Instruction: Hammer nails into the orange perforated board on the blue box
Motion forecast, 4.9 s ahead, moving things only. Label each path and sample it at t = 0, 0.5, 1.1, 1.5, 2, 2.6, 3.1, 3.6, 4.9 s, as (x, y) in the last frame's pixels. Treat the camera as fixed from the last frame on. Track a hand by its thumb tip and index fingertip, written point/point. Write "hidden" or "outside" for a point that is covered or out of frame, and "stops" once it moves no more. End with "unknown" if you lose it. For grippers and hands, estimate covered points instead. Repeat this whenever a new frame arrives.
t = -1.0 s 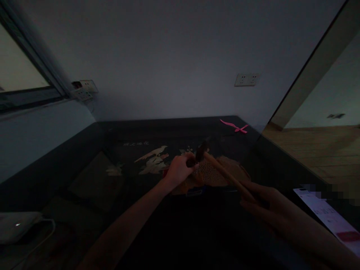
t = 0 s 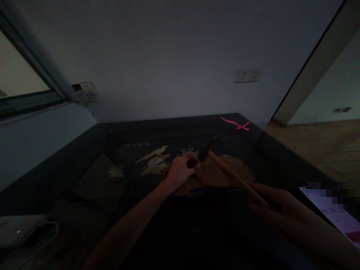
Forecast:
wooden-handled hammer: (231, 176) (232, 173) (228, 180) (228, 179) (232, 177) (234, 174) (232, 178) (259, 192) (239, 180)

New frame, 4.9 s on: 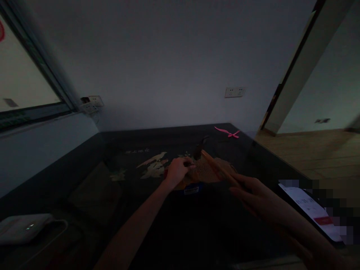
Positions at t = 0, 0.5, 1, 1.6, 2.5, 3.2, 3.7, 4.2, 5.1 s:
wooden-handled hammer: (224, 172) (223, 174) (218, 178) (263, 189) (255, 218) (229, 185) (228, 184) (225, 178) (222, 173)
orange perforated board: (202, 173) (202, 173) (202, 173) (202, 170) (204, 169) (222, 151) (228, 147) stops
blue box: (192, 189) (192, 189) (192, 189) (192, 188) (193, 187) (211, 165) (219, 160) stops
right hand: (227, 189)/(220, 184) (229, 191)/(221, 181) (223, 193)/(216, 183) (273, 222)/(258, 197) (255, 222)/(246, 212) (227, 189)/(221, 183) (225, 188)/(220, 183) (224, 181)/(219, 178) (222, 175)/(217, 172)

